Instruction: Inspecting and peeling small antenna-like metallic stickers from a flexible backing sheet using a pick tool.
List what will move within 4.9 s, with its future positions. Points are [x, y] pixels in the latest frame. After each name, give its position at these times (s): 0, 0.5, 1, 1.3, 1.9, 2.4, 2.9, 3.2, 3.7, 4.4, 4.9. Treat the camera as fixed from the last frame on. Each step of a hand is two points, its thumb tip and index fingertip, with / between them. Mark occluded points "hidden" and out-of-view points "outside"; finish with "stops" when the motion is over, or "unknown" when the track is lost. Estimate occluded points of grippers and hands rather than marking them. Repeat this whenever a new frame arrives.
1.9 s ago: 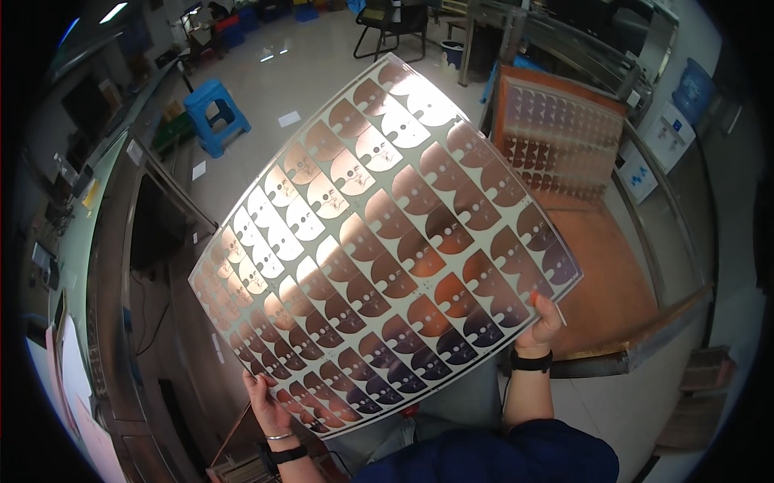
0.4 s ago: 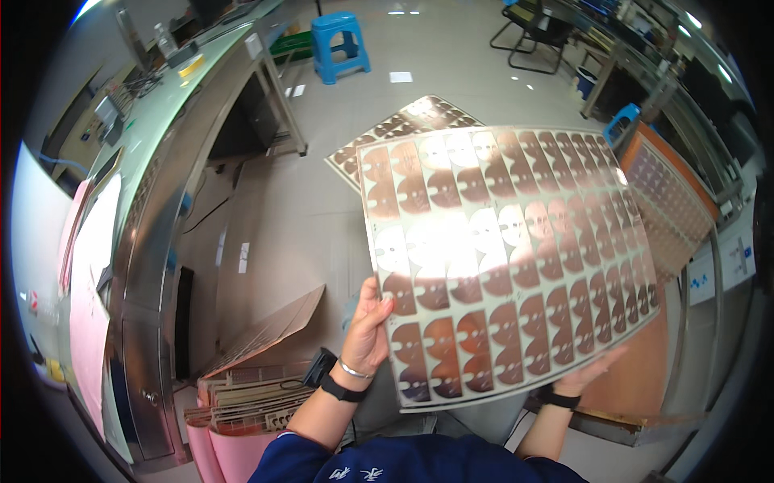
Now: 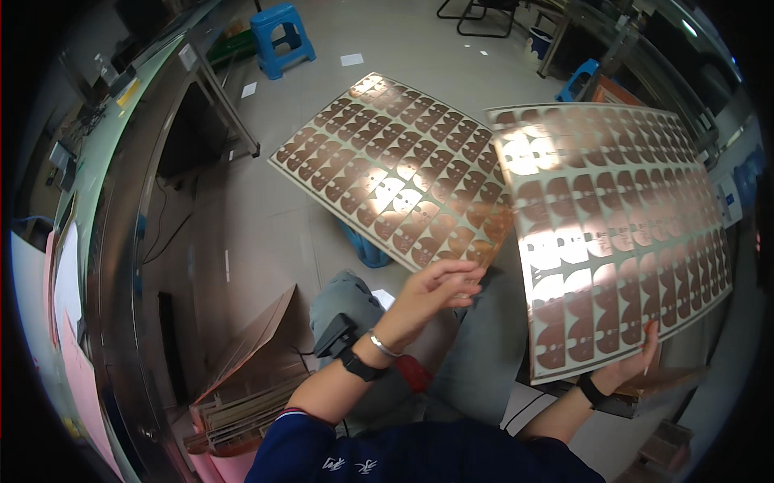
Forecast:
copper-patterned flexible sheet: [617, 232] [628, 265] [629, 165] [640, 183] stops
copper-patterned flexible sheet: [397, 171] [397, 171] [397, 171] [397, 171] [392, 216] [438, 241] [448, 195] [453, 224] [446, 221] [444, 242] [446, 248]
slim white pick tool: hidden hidden hidden [480, 229] [576, 254] [609, 263] hidden hidden hidden [619, 328] [615, 350]
left hand: [461, 277]/[474, 269] [369, 248]/[357, 247] [367, 255]/[363, 253] [377, 265]/[377, 265] [321, 302]/[327, 282] [253, 321]/[286, 298] [306, 332]/[316, 304] [292, 322]/[317, 296] [287, 322]/[315, 296] [298, 318]/[311, 314] [267, 316]/[283, 332]
right hand: [651, 323]/[648, 304] [653, 286]/[654, 282] [625, 168]/[627, 164] [472, 233]/[465, 212] [562, 231]/[559, 208] [589, 229]/[571, 223] [605, 269]/[593, 252] [624, 273]/[617, 260] [617, 274]/[611, 260] [622, 300]/[617, 282] [613, 317]/[620, 279]

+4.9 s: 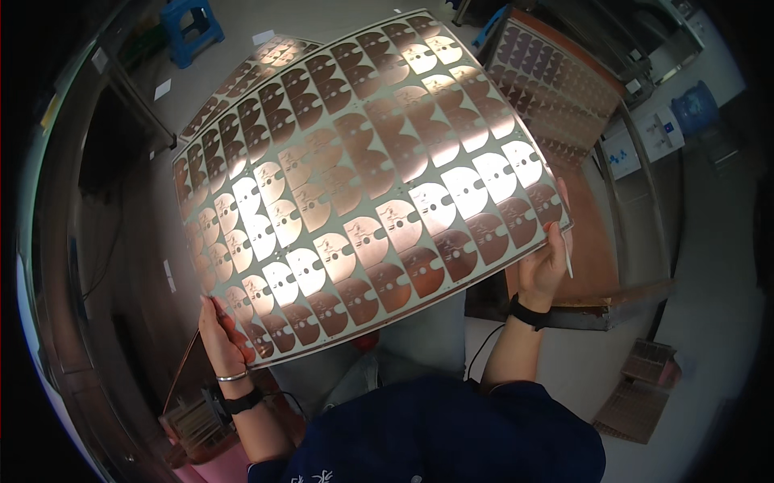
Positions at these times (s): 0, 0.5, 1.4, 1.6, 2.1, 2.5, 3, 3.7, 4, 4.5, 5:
copper-patterned flexible sheet: [363, 187] [350, 169] [345, 183] [343, 177] [340, 163] [382, 207] [399, 190] [397, 176] [398, 174] [392, 181] [368, 186]
slim white pick tool: [567, 260] [563, 260] [549, 215] [541, 196] [561, 201] hidden hidden hidden hidden hidden [569, 204]
left hand: [201, 296]/[220, 311] [193, 301]/[214, 313] [198, 306]/[223, 314] [199, 296]/[228, 312] [167, 280]/[170, 271] [191, 228]/[176, 205] [254, 243]/[229, 202] [259, 283]/[266, 251] [261, 282]/[269, 251] [240, 284]/[243, 270] [199, 295]/[203, 284]
right hand: [555, 224]/[556, 188] [551, 228]/[552, 186] [531, 189]/[517, 197] [526, 173]/[518, 191] [549, 173]/[542, 165] [586, 152]/[562, 123] [494, 203]/[458, 183] [469, 205]/[431, 185] [464, 201]/[427, 180] [500, 179]/[468, 155] [558, 166]/[549, 142]

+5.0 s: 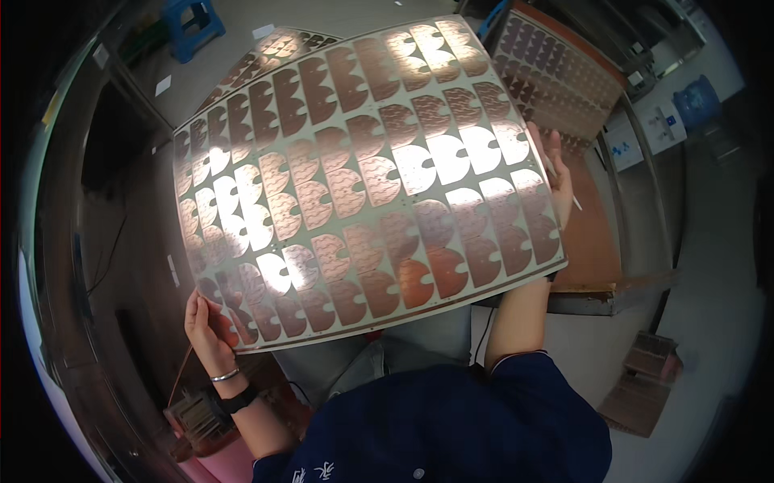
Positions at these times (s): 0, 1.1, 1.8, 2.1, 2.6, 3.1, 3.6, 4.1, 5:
copper-patterned flexible sheet: [363, 181] [374, 173] [294, 105] [326, 162] [325, 90] [320, 152] [314, 171] [319, 177] [314, 174]
slim white pick tool: [572, 197] [550, 191] [512, 206] [535, 174] [503, 198] [576, 198] [562, 186] [563, 190] [563, 193]
left hand: [197, 299]/[201, 287] [184, 302]/[190, 286] [234, 257]/[218, 221] [177, 262]/[187, 228] [226, 284]/[246, 235] [185, 272]/[189, 246] [175, 271]/[197, 240] [177, 268]/[202, 239] [169, 271]/[194, 242]
right hand: [560, 157]/[551, 131] [537, 164]/[509, 142] [515, 185]/[484, 156] [523, 149]/[484, 128] [481, 166]/[472, 161] [563, 162]/[563, 140] [538, 161]/[547, 142] [541, 163]/[548, 144] [539, 171]/[548, 152]

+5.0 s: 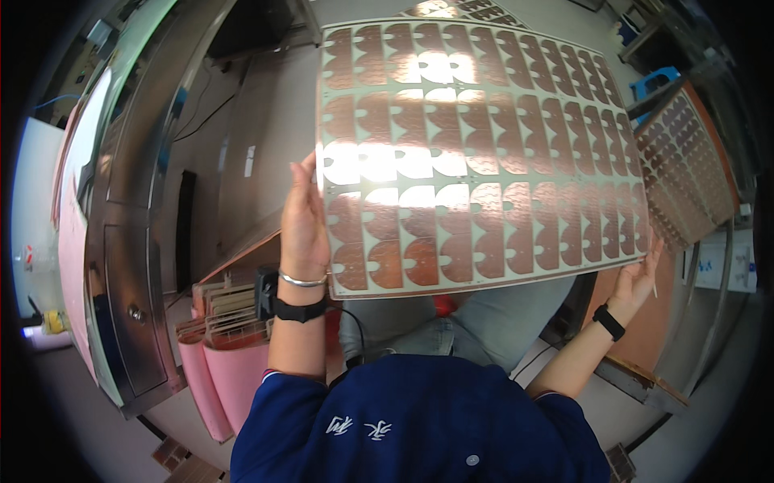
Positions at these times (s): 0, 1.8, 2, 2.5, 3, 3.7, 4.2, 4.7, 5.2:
copper-patterned flexible sheet: [486, 147] [540, 153] [544, 152] [530, 168] [498, 74] [533, 150] [528, 157] [525, 160] [523, 175]
slim white pick tool: [654, 280] [662, 283] [663, 282] [644, 289] [617, 251] [656, 242] [651, 247] stops
left hand: [292, 161]/[331, 146] [276, 174]/[286, 163] [283, 171]/[295, 166] [282, 171]/[289, 156] [288, 183]/[348, 132] [378, 137]/[399, 128] [400, 139]/[417, 120] [406, 145]/[420, 127] [383, 161]/[387, 147]
right hand: [647, 250]/[659, 237] [666, 271]/[670, 250] [666, 268]/[669, 248] [644, 264]/[638, 245] [611, 229]/[610, 212] [649, 232]/[639, 206] [643, 227]/[635, 204] [637, 218]/[630, 196] [639, 210]/[634, 189]

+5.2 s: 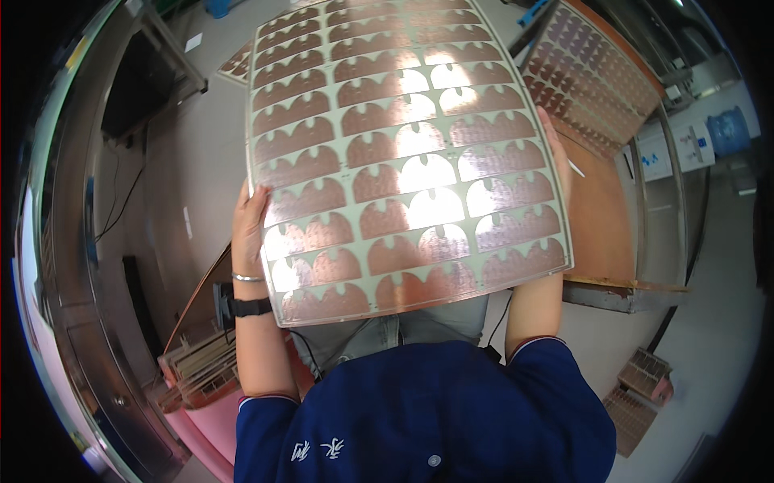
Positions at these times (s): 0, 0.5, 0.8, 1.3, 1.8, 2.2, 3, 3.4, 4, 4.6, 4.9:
copper-patterned flexible sheet: [397, 145] [403, 148] [381, 119] [385, 98] outside [418, 89] [376, 18] [397, 22] [433, 28] [610, 120] [601, 168]
slim white pick tool: [574, 167] [574, 169] [574, 175] [577, 196] [627, 128] [601, 139] [540, 138] [567, 180] [540, 188] [635, 233] [625, 221]
left hand: [260, 187]/[263, 170] [246, 192]/[255, 176] [242, 202]/[243, 181] [212, 201]/[222, 185] [160, 92]/[156, 69] [227, 111]/[204, 71] [208, 184]/[226, 139] [228, 171]/[216, 144] [237, 168]/[234, 142] [285, 125]/[284, 110] [287, 142]/[274, 132]
right hand: [545, 131]/[531, 112] [551, 133]/[536, 112] [557, 139]/[543, 114] [566, 162]/[548, 147] [620, 97]/[617, 80] [547, 107]/[535, 95] [530, 111]/[518, 89] [546, 153]/[541, 119] [515, 166]/[516, 122] [633, 196]/[636, 185] [621, 192]/[629, 188]

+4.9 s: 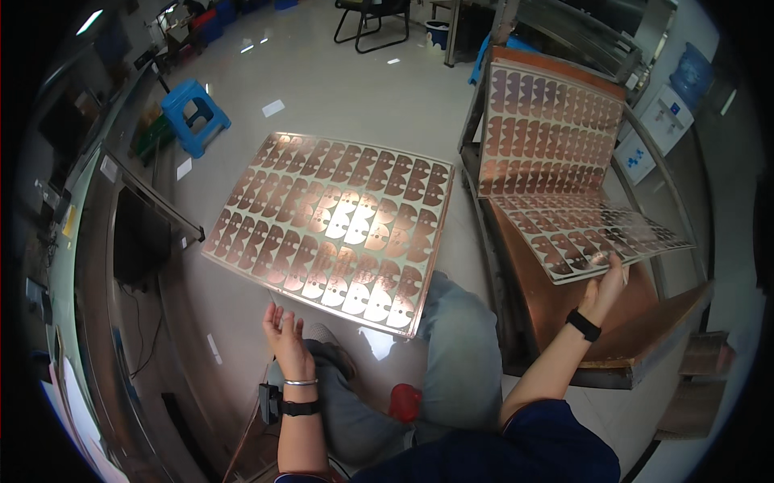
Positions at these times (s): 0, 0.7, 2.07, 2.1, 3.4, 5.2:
copper-patterned flexible sheet: [587, 233] [545, 126] stops
copper-patterned flexible sheet: [336, 223] [333, 229] [383, 316] [380, 313] [388, 289] [382, 317]
slim white pick tool: [624, 275] [495, 197] [552, 266] [554, 267] [586, 245] [584, 290]
left hand: [288, 314]/[275, 303] [341, 306]/[339, 300] [295, 399]/[299, 370] [287, 398]/[299, 369] [307, 383]/[308, 359] [267, 402]/[281, 401]
right hand: [612, 250]/[620, 238] [480, 186]/[479, 170] [527, 256]/[503, 249] [526, 256]/[502, 246] [566, 223]/[553, 214] [570, 270]/[552, 268]

